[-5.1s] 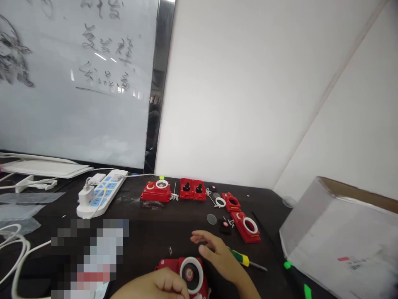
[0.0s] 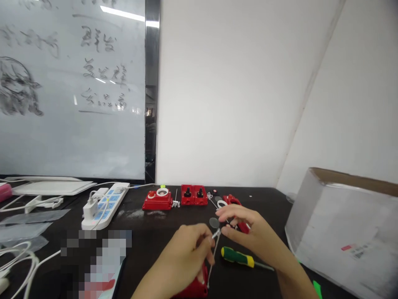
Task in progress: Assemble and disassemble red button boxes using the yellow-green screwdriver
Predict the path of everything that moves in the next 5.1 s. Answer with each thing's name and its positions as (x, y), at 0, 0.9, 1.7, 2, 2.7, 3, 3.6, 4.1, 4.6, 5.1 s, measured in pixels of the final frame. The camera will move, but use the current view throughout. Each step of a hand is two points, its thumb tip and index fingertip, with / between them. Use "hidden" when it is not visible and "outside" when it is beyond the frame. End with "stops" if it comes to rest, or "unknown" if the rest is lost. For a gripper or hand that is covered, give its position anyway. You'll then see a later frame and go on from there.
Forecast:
small T-shaped metal hammer: (213, 253) (208, 218) (208, 218) (202, 218) (204, 222) (205, 227) (205, 212) (202, 211) (209, 209) (196, 203)
left hand: (212, 239)/(214, 253) (212, 237)/(214, 254) (210, 236)/(212, 251) (209, 230)/(209, 250) (209, 233)/(210, 250) (208, 233)/(210, 250) (211, 233)/(213, 252) (210, 232)/(212, 250) (222, 226)/(223, 245) (206, 205)/(208, 216)
right hand: (224, 229)/(220, 224) (222, 231)/(219, 233) (226, 230)/(223, 234) (229, 223)/(223, 222) (223, 236)/(222, 232) (222, 240)/(217, 236) (220, 230)/(217, 236) (220, 234)/(210, 223) (227, 241)/(222, 238) (212, 242)/(211, 246)

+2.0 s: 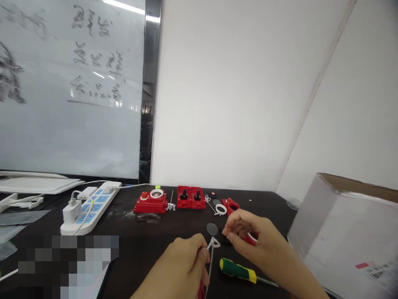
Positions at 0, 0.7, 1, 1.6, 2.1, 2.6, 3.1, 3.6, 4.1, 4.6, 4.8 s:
red button box with white ring: (171, 278) (171, 278) (171, 278) (171, 278) (171, 278) (171, 278) (171, 278) (169, 286) (166, 279) (167, 270) (168, 270)
left hand: (208, 245)/(207, 271) (207, 249)/(209, 271) (207, 248)/(208, 270) (210, 248)/(212, 274) (209, 248)/(211, 271) (226, 245)/(227, 272) (206, 215)/(208, 229) outside/(206, 255) (190, 297)/(190, 247) (197, 289)/(192, 243) (193, 298)/(190, 242)
right hand: (232, 236)/(225, 235) (225, 253)/(224, 248) (223, 258)/(217, 252) (221, 244)/(217, 252) (220, 251)/(209, 235) (227, 255)/(222, 252) (213, 265)/(211, 268) (219, 264)/(219, 269) (226, 253)/(222, 257) (226, 256)/(221, 262) (225, 257)/(221, 264)

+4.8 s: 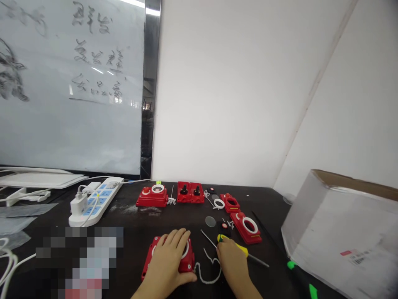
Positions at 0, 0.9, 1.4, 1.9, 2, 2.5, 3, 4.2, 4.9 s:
red button box with white ring: (169, 257) (177, 251) (174, 247) stops
yellow-green screwdriver: (243, 251) (239, 240) (240, 207) (168, 216) hidden hidden (210, 211) (205, 216) (206, 217)
left hand: (192, 281)/(190, 233) (176, 267)/(174, 225) (178, 257)/(164, 224) (177, 256)/(159, 226) stops
right hand: (222, 247)/(219, 253) (241, 244)/(235, 237) (246, 203)/(248, 197) (201, 232)/(204, 232) (195, 233)/(204, 235) (196, 244)/(203, 245) (220, 198)/(221, 205) (219, 194)/(220, 198) (221, 204)/(221, 192)

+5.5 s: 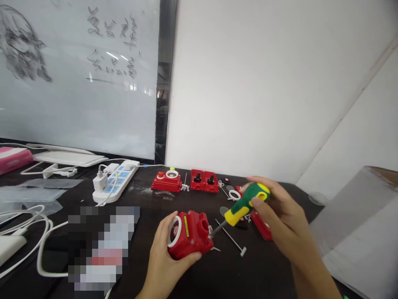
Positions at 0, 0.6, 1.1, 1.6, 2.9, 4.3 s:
yellow-green screwdriver: (240, 209) (234, 201) (240, 209) (244, 212) (238, 207) (236, 203)
right hand: (252, 195)/(247, 179) (240, 193)/(246, 171) (242, 193)/(249, 175) (242, 190)/(249, 183) (234, 198)/(246, 173) (240, 203)/(250, 174)

